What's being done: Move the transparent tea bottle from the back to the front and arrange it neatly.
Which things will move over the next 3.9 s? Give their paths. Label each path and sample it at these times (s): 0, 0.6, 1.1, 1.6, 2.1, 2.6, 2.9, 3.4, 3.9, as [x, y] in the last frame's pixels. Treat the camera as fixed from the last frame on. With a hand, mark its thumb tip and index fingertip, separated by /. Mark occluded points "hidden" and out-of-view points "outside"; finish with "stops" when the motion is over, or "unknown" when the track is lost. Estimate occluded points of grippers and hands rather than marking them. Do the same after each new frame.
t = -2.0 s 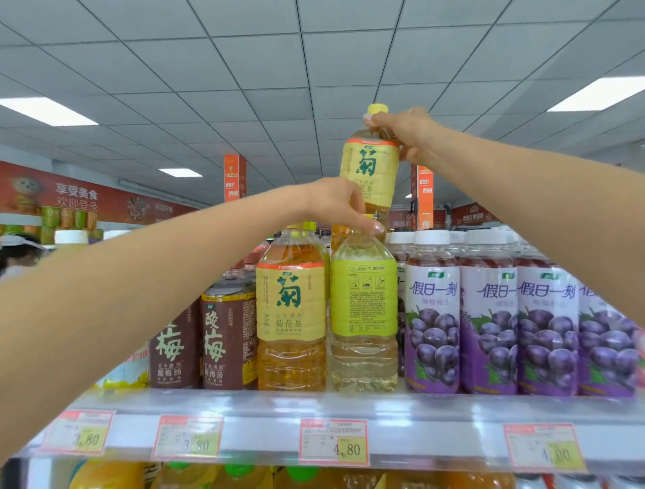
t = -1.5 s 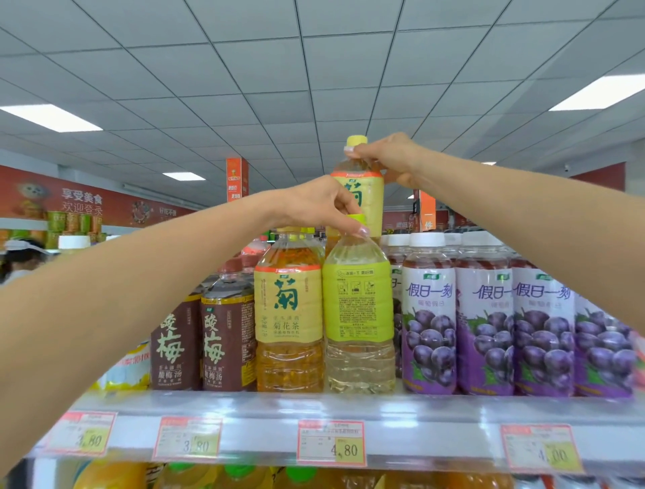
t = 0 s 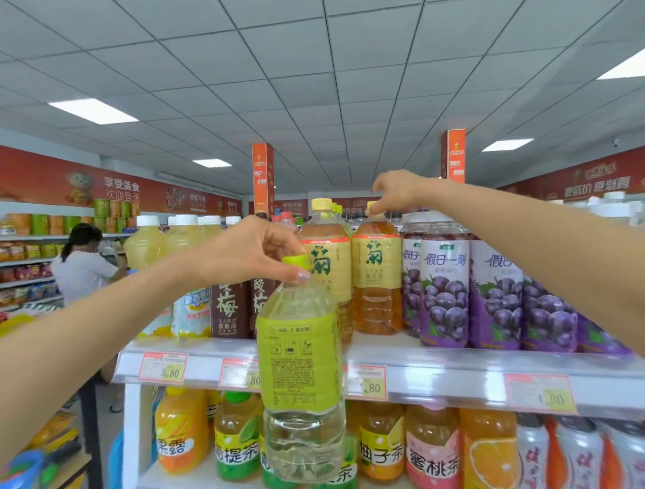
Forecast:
amber chrysanthemum tea bottle with yellow cap: [328, 267] [338, 276] [374, 270] [394, 266] [390, 265] [392, 267] [392, 267] [390, 275] [390, 277]
clear pear drink bottle with lime-green label: [300, 368] [288, 311] [305, 259] [327, 262] [329, 273] stops
left hand: [319, 282]/[312, 267] [300, 217]/[295, 211] [319, 177]/[312, 176] [338, 193]/[333, 190] [339, 212]/[336, 208] [392, 312]/[354, 219] [396, 345]/[359, 250] [373, 298]/[333, 240] [344, 313]/[299, 269]
right hand: [363, 211]/[377, 201] [330, 212]/[347, 217] [374, 208]/[385, 210] [387, 200]/[404, 202] [382, 201]/[399, 204] [380, 199]/[395, 205] [377, 200]/[393, 205] [379, 213]/[394, 219] [306, 215]/[330, 219]

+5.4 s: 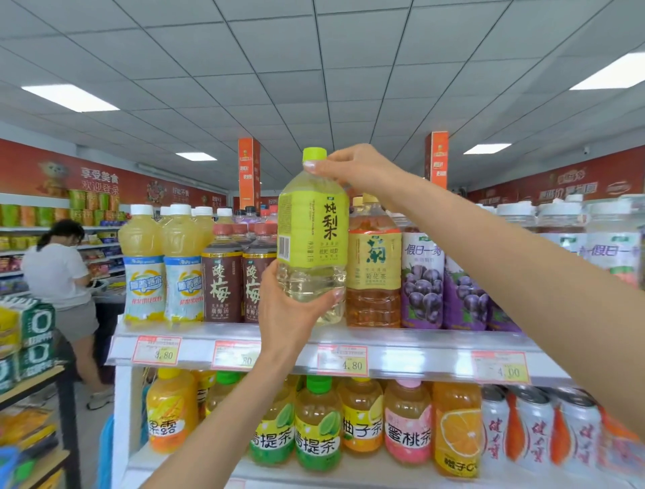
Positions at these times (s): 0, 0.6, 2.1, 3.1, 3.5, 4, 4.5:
clear pear drink bottle with lime-green label: [313, 237] [317, 234] [314, 260] stops
left hand: [341, 288]/[278, 252] [321, 293]/[287, 227] [316, 322]/[314, 251] [322, 327]/[329, 266] [357, 324]/[356, 255] [442, 346]/[456, 295] [446, 350]/[449, 307]
right hand: [301, 165]/[309, 177] [293, 160]/[321, 172] [369, 313]/[372, 237] [376, 317]/[375, 233] [371, 310]/[370, 233] [511, 297]/[529, 259] [554, 319]/[581, 277]

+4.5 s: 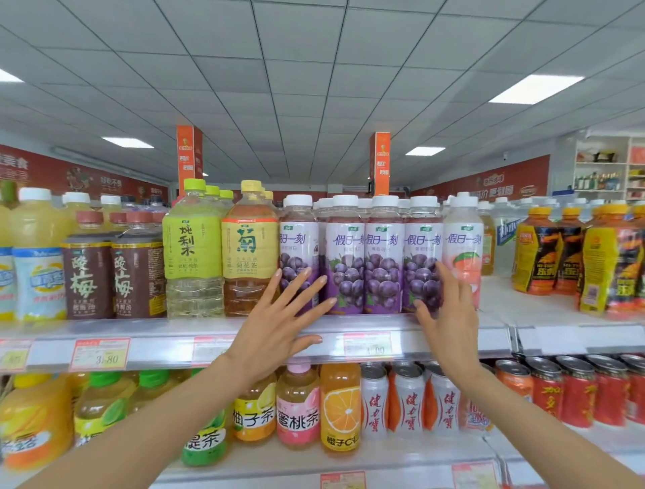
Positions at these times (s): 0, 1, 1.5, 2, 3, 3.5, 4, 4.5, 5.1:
left hand: [322, 334]/[329, 293] [377, 308]/[375, 298] [484, 305]/[482, 288] outside outside outside outside outside outside
right hand: [418, 300]/[438, 262] [480, 301]/[481, 283] [490, 298]/[482, 290] outside outside outside outside outside outside

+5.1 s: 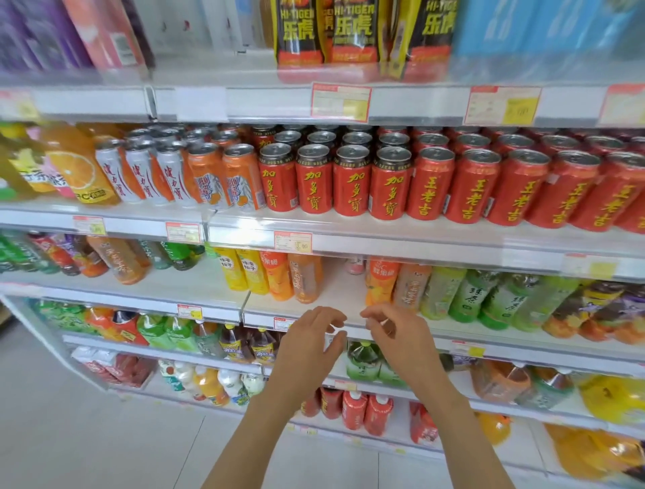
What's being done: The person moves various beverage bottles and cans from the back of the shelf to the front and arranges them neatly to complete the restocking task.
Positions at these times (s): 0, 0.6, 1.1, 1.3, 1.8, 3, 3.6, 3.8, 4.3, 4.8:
left hand: [344, 327]/[347, 315] [314, 299]/[317, 295] [315, 290]/[320, 287] [319, 290]/[326, 288] [338, 289]/[346, 288] [438, 327]/[438, 336] [589, 353]/[576, 358] outside/[639, 377] outside outside/[644, 252]
right hand: [367, 318]/[359, 315] [359, 300]/[350, 299] [353, 291]/[345, 290] [355, 285]/[347, 284] [379, 285]/[369, 283] [482, 337]/[471, 331] [622, 358]/[607, 350] outside outside outside

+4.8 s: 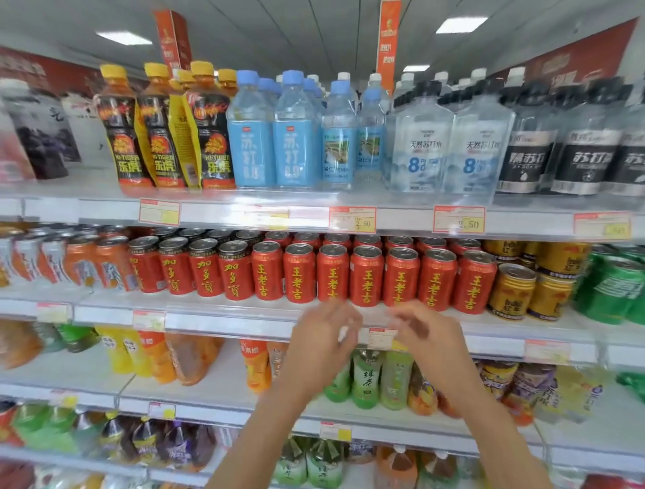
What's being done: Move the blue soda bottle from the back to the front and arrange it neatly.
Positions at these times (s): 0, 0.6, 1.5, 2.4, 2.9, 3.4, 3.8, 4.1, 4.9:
blue soda water bottle with landscape picture label: [339, 138] [339, 138] [340, 141] [370, 105] [345, 120] [413, 7] outside outside [347, 118]
left hand: [355, 321]/[359, 323] [295, 94]/[286, 63] [312, 86]/[295, 75] [311, 86]/[300, 76] [320, 66]/[306, 65] [346, 106]/[347, 88] [347, 102]/[331, 92] [343, 105]/[348, 89] [304, 56]/[295, 55]
right hand: [390, 320]/[380, 318] [353, 88]/[343, 75] [331, 98]/[353, 95] [359, 50]/[370, 49] [334, 71]/[350, 74] outside outside outside [335, 73]/[351, 78]

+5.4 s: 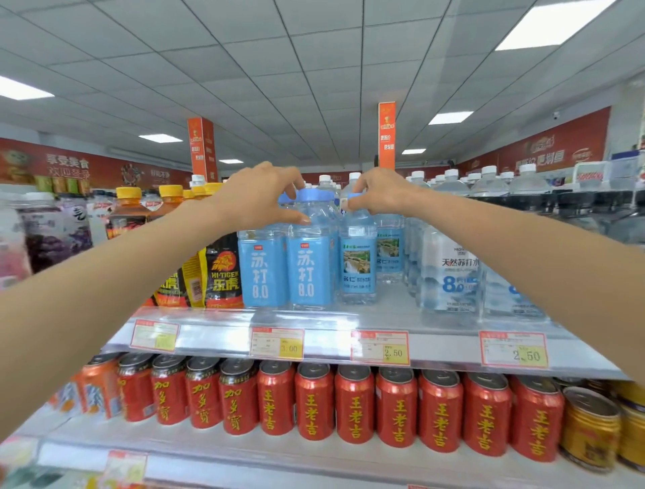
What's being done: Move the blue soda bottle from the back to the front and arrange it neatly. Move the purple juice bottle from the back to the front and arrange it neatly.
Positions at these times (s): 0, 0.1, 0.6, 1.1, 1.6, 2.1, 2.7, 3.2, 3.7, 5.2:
blue soda bottle with 8.0 label: [310, 254] [310, 254] [310, 254] [329, 253] [308, 255] [282, 271] stops
left hand: [311, 218]/[303, 188] [312, 221]/[301, 190] [277, 213]/[273, 184] [271, 198]/[271, 187] [268, 207]/[272, 189] [255, 229]/[256, 174] [320, 282]/[322, 205] [323, 280]/[323, 205] [354, 283]/[348, 241] outside
right hand: [338, 206]/[361, 206] [339, 206]/[362, 207] [312, 173]/[320, 182] [321, 198]/[341, 200] [313, 194]/[328, 198] [317, 167]/[329, 174] [341, 214]/[350, 202] [339, 213]/[347, 195] [383, 247]/[378, 229] outside

